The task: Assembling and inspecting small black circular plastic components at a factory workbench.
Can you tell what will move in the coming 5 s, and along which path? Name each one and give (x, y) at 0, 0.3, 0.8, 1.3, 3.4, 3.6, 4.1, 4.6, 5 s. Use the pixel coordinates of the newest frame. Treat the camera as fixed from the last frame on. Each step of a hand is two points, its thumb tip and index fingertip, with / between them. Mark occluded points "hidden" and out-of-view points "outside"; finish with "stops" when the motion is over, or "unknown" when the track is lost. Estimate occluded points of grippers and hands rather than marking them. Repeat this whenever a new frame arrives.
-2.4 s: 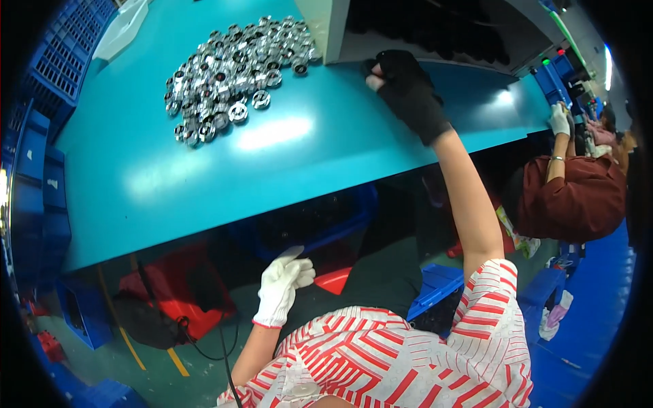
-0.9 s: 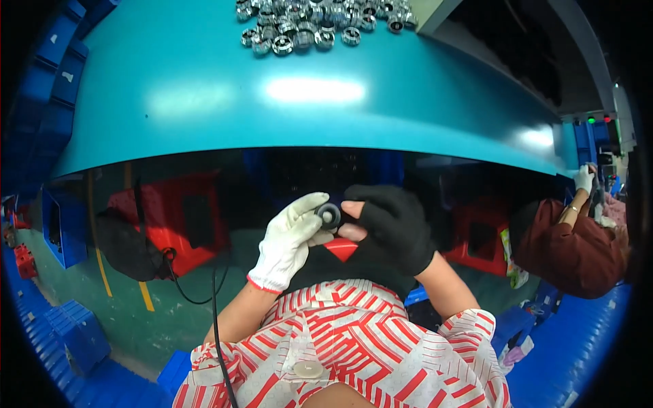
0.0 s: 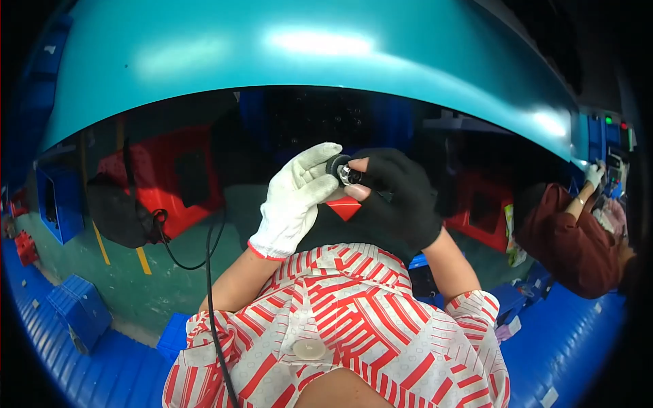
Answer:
black rubber toy tire: (340, 168) (351, 177) (345, 184) (337, 182) hidden hidden hidden (324, 165) (347, 174)
chrome toy wheel hub: (347, 174) (358, 182) (348, 192) (339, 187) hidden hidden hidden hidden (349, 174)
left hand: (335, 177)/(335, 146) (350, 194)/(348, 159) (355, 202)/(340, 161) (344, 193)/(338, 169) (326, 189)/(328, 165) (325, 190)/(333, 168) (327, 188)/(330, 167) (325, 175)/(324, 159) (352, 187)/(348, 160)
right hand: (356, 190)/(357, 166) (362, 195)/(365, 176) (355, 200)/(353, 174) (348, 193)/(349, 176) (319, 201)/(319, 189) (317, 203)/(321, 186) (321, 194)/(324, 183) (327, 189)/(329, 166) (347, 192)/(352, 164)

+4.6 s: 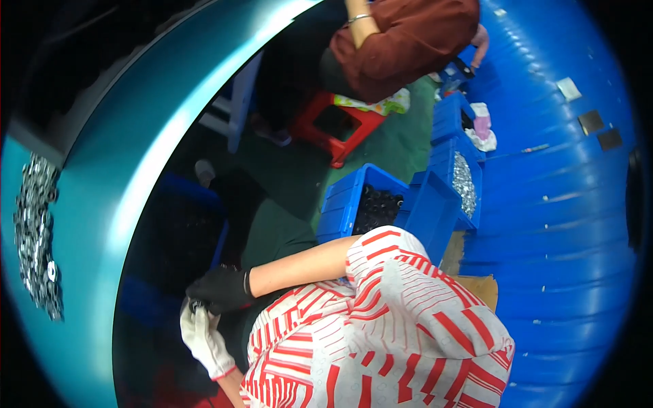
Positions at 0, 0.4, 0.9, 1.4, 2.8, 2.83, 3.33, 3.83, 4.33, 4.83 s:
black rubber toy tire: (196, 304) (204, 295) (207, 302) stops
left hand: (202, 309)/(193, 298) (213, 299)/(196, 286) (212, 301)/(203, 292) (213, 299)/(208, 291) (218, 304)/(205, 291) (217, 304)/(204, 292) (213, 304)/(200, 293) (212, 305)/(197, 292) (215, 302)/(199, 289) (207, 304)/(196, 290)
right hand: (215, 311)/(199, 300) (218, 301)/(196, 288) (221, 304)/(203, 295) (224, 327)/(210, 322) (227, 308)/(201, 299) (226, 308)/(201, 298) (222, 312)/(198, 301) (220, 310)/(198, 301) (225, 310)/(201, 299) (219, 313)/(196, 301)

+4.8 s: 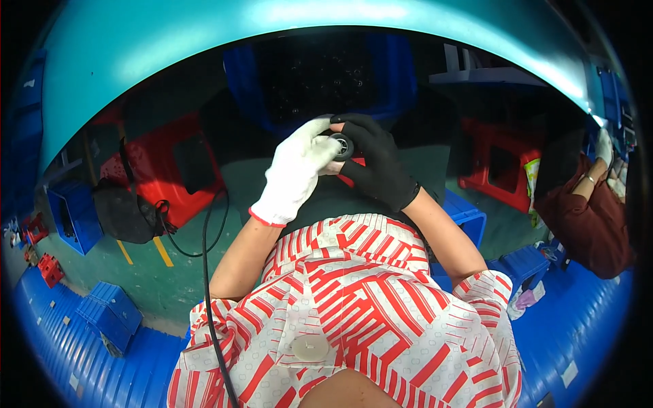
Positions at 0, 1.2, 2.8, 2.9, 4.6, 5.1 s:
left hand: (341, 147)/(336, 123) (344, 165)/(330, 124) (314, 20)/outside (338, 19)/outside (346, 8)/outside (336, 41)/outside
right hand: (336, 164)/(337, 132) (361, 132)/(339, 149) unknown

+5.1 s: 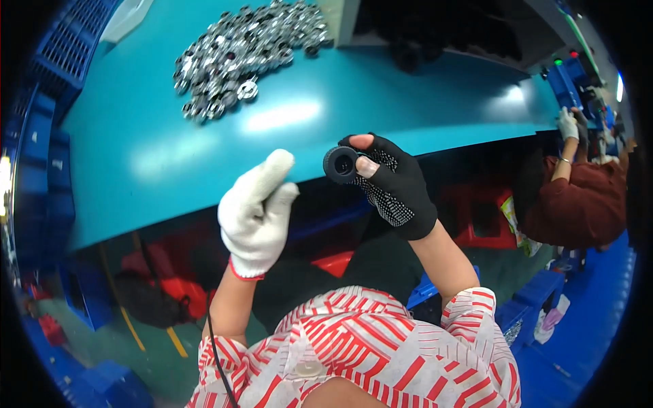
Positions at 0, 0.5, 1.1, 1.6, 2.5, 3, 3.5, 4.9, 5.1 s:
black rubber toy tire: (342, 164) (296, 235) (278, 241) (262, 246) (307, 244) (313, 246) hidden hidden hidden
chrome toy wheel hub: (248, 91) (248, 91) (248, 91) (257, 83) (312, 246) (314, 252) hidden hidden hidden
left hand: (295, 188)/(284, 159) (312, 253)/(287, 211) (276, 243)/(282, 220) (260, 258)/(262, 219) (314, 262)/(307, 220) (322, 255)/(298, 218) (322, 239)/(317, 215) (337, 258)/(340, 245) (336, 255)/(338, 243)
right hand: (357, 162)/(348, 141) (311, 229)/(303, 213) (291, 250)/(284, 233) (259, 91)/(266, 79) (321, 255)/(314, 239) (321, 248)/(314, 237) (314, 240)/(313, 228) (333, 261)/(334, 251) (331, 261)/(332, 249)

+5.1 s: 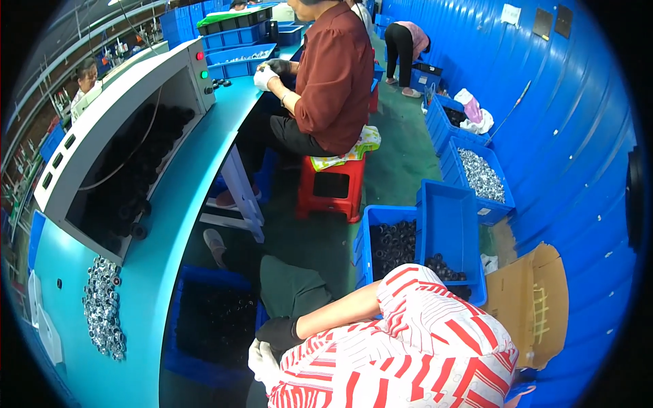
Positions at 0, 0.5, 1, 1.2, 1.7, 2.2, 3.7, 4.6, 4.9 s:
left hand: (266, 341)/(263, 334) (249, 343)/(254, 335) (251, 344)/(251, 339) (257, 343)/(253, 338) (259, 345)/(257, 340) (244, 339)/(240, 332) (246, 342)/(243, 340) (255, 345)/(250, 340) (260, 349)/(254, 343)
right hand: (273, 347)/(267, 341) (263, 344)/(252, 337) (264, 350)/(247, 340) (268, 351)/(255, 340) (270, 346)/(251, 341) (252, 342)/(235, 338) (249, 340)/(237, 339) (255, 339)/(247, 336) (256, 342)/(254, 342)

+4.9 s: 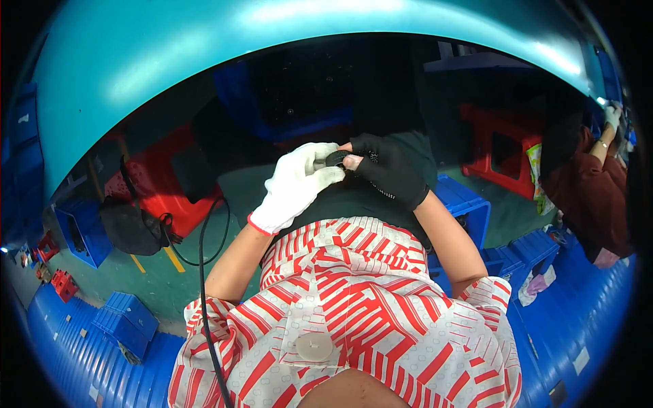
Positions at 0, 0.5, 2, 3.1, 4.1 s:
left hand: (340, 172)/(337, 149) (335, 165)/(331, 131) (330, 158)/(331, 140) (316, 152)/(332, 137) (308, 149)/(326, 138)
right hand: (349, 163)/(341, 152) (347, 170)/(343, 135) (341, 176)/(336, 146) (337, 174)/(338, 144) (333, 173)/(334, 142)

